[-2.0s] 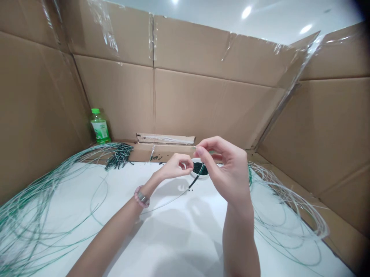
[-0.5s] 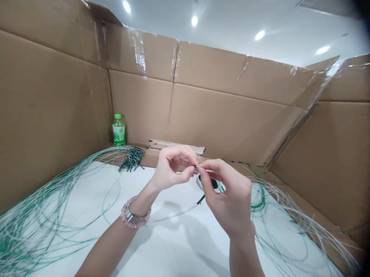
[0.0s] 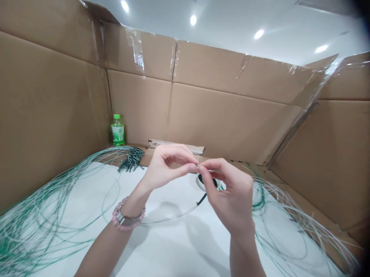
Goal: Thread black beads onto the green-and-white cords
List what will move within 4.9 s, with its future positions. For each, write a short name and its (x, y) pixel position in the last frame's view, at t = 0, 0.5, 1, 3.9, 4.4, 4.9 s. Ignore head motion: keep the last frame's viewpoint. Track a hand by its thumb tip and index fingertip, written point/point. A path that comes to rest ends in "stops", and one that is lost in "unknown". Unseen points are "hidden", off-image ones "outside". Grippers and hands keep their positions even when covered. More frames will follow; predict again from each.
green-and-white cord strung with black beads: (201, 201) (200, 198) (200, 200) (211, 204) (207, 207) (205, 207)
small black bead: hidden hidden hidden (207, 202) (200, 163) (203, 167)
left hand: (197, 169)/(199, 166) (200, 164)/(199, 165) (201, 162)/(200, 165) unknown
right hand: (203, 170)/(201, 173) (202, 166)/(200, 169) (206, 168)/(204, 169) (217, 170)/(218, 172) (210, 173)/(211, 176) (208, 175)/(208, 177)

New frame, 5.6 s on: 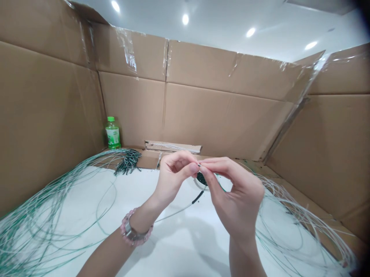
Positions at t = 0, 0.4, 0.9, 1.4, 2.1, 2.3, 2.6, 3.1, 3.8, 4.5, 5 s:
green-and-white cord strung with black beads: (197, 199) (197, 208) (196, 208) (193, 204) (193, 203) (195, 203) (196, 203) (193, 199) (194, 198) (197, 202) (198, 212)
left hand: (200, 165)/(197, 168) (197, 170)/(198, 170) (197, 167)/(201, 166) (196, 163)/(197, 165) (198, 163)/(196, 166) (199, 163)/(197, 166) (199, 167)/(200, 167) (195, 163)/(197, 167) (200, 159)/(200, 165) (208, 189)/(202, 186) unknown
right hand: (203, 170)/(202, 173) (199, 171)/(200, 175) (198, 172)/(201, 173) (202, 170)/(200, 171) (203, 169)/(201, 172) (202, 170)/(201, 171) (203, 167)/(202, 168) (197, 165)/(195, 168) (201, 163)/(201, 168) (205, 163)/(204, 161) (207, 167)/(207, 170)

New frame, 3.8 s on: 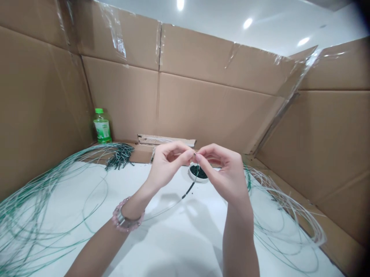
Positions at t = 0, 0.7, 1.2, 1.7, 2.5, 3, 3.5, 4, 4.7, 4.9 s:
green-and-white cord strung with black beads: (188, 191) (190, 194) (192, 204) (193, 201) (152, 191) (142, 217) (141, 220) (131, 212) (134, 213) (138, 210)
small black bead: hidden hidden hidden hidden (134, 124) (95, 114) (92, 118) (132, 137) (142, 144) (136, 135)
left hand: (194, 152)/(194, 158) (201, 181)/(196, 179) unknown
right hand: (195, 156)/(195, 161) (199, 156)/(198, 154) (201, 160)/(202, 163) (208, 154)/(209, 158) (154, 149)/(152, 158) (122, 182)/(118, 195) (120, 183)/(110, 199) (148, 154)/(146, 163) (146, 152)/(143, 158) (155, 149)/(151, 153)

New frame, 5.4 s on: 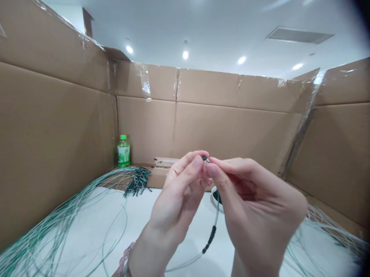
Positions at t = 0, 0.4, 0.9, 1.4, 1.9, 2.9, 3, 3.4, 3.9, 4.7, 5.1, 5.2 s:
green-and-white cord strung with black beads: (210, 240) (209, 239) (206, 241) (206, 242) (204, 241) (197, 240) (197, 243) (197, 235) (199, 231) (201, 240) (202, 233) (205, 237)
left hand: (208, 157)/(206, 157) (209, 154)/(209, 159) (208, 158)/(206, 171) (208, 156)/(208, 164) (209, 159)/(204, 161) (206, 160)/(204, 166) (202, 160)/(201, 165) (201, 158)/(204, 165) (200, 155)/(198, 162) (203, 162)/(201, 163) (202, 162)/(203, 166) (202, 162)/(204, 165)
right hand: (207, 171)/(210, 172) (207, 171)/(210, 170) (205, 172)/(208, 171) (208, 160)/(210, 164) (204, 157)/(207, 162) (204, 158)/(204, 163) (205, 158)/(204, 161) (200, 159)/(202, 159) (204, 162)/(202, 168) (204, 168)/(202, 172) (207, 168)/(205, 171) (208, 168)/(206, 169)

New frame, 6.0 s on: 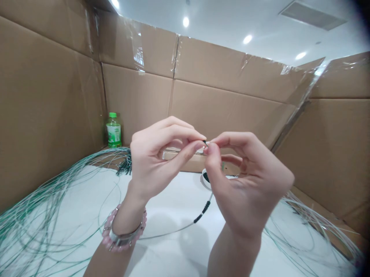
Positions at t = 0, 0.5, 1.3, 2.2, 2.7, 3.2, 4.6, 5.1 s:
green-and-white cord strung with black beads: (202, 212) (201, 212) (200, 212) (194, 207) (189, 193) (190, 162) (210, 242) (214, 229)
left hand: (204, 143)/(211, 145) (203, 142)/(211, 144) (205, 144)/(210, 144) (190, 128)/(190, 136) (190, 122)/(200, 121) (174, 173)/(157, 197) (185, 224)/(185, 227) unknown
right hand: (212, 149)/(211, 151) (209, 153)/(209, 153) (210, 150)/(209, 149) (197, 154)/(199, 160) (208, 135)/(205, 142) (240, 135)/(237, 136) (281, 272)/(275, 276) (277, 271)/(262, 263)

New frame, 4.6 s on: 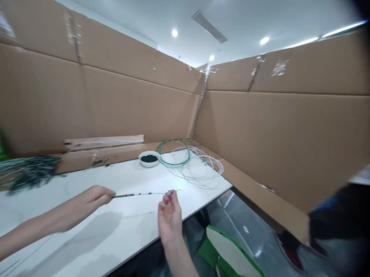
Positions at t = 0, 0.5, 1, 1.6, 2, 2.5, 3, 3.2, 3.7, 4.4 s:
green-and-white cord strung with black beads: (132, 195) (141, 189) (121, 202) (106, 216) (98, 225) (106, 223) (106, 224) (105, 226) (86, 234) (109, 227)

